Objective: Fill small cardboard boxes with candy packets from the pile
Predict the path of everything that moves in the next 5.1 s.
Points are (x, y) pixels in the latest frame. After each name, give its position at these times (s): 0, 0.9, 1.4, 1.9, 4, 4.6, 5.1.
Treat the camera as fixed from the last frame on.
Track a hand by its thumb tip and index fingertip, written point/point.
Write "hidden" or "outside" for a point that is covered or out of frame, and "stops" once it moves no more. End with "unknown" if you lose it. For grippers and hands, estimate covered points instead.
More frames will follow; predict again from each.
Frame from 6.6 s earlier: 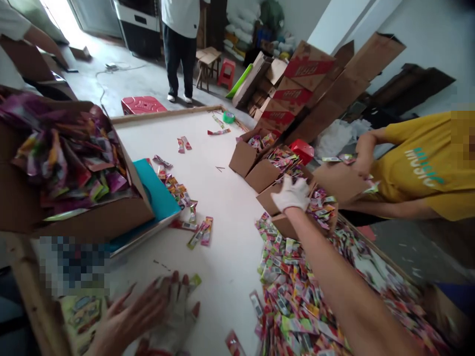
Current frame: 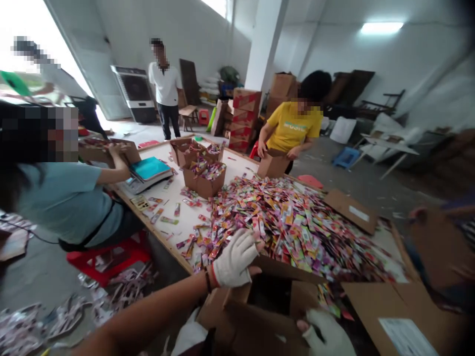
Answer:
small cardboard box with white label: (260, 309) (258, 311) (194, 235) (187, 236) (197, 225) (210, 216) (209, 218)
left hand: (258, 271)/(264, 244) (279, 342)/(282, 274) (193, 222)/(190, 205) (173, 226)/(172, 230) (190, 227)/(192, 226) (202, 216)/(209, 213) (176, 205)/(176, 202)
right hand: (300, 318)/(304, 319) (286, 285)/(280, 284) (257, 256)/(259, 252) (230, 225)/(234, 216) unknown

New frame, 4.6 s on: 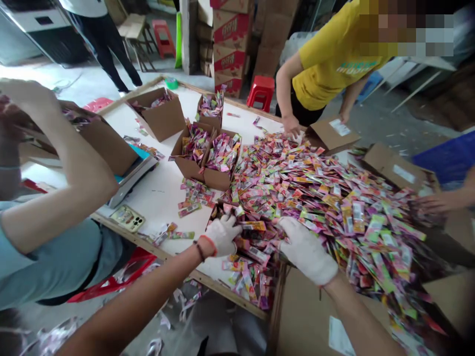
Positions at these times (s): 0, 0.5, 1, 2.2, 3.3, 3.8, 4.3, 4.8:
small cardboard box with white label: (245, 237) (241, 234) (242, 236) (189, 223) (179, 216) (181, 232) stops
small cardboard box with white label: (327, 318) (327, 318) (327, 318) (327, 318) (327, 318) (332, 319) (337, 320) (342, 321)
left hand: (237, 245)/(242, 232) (186, 226)/(182, 218) (179, 243)/(181, 241) (171, 232)/(169, 212) (176, 247)/(161, 231) unknown
right hand: (273, 239)/(268, 220) (244, 239)/(238, 233) (266, 241)/(276, 224) (221, 249)/(219, 245) (183, 254)/(191, 237) (355, 344)/(350, 320) unknown

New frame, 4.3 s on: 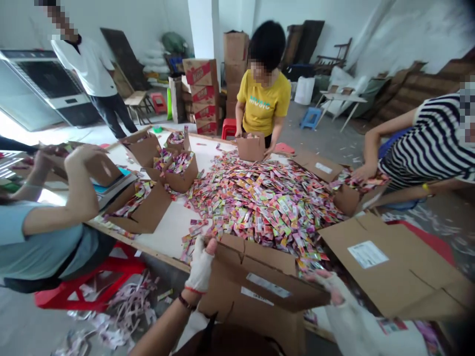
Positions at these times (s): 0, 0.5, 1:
small cardboard box with white label: (264, 274) (272, 279) (253, 291)

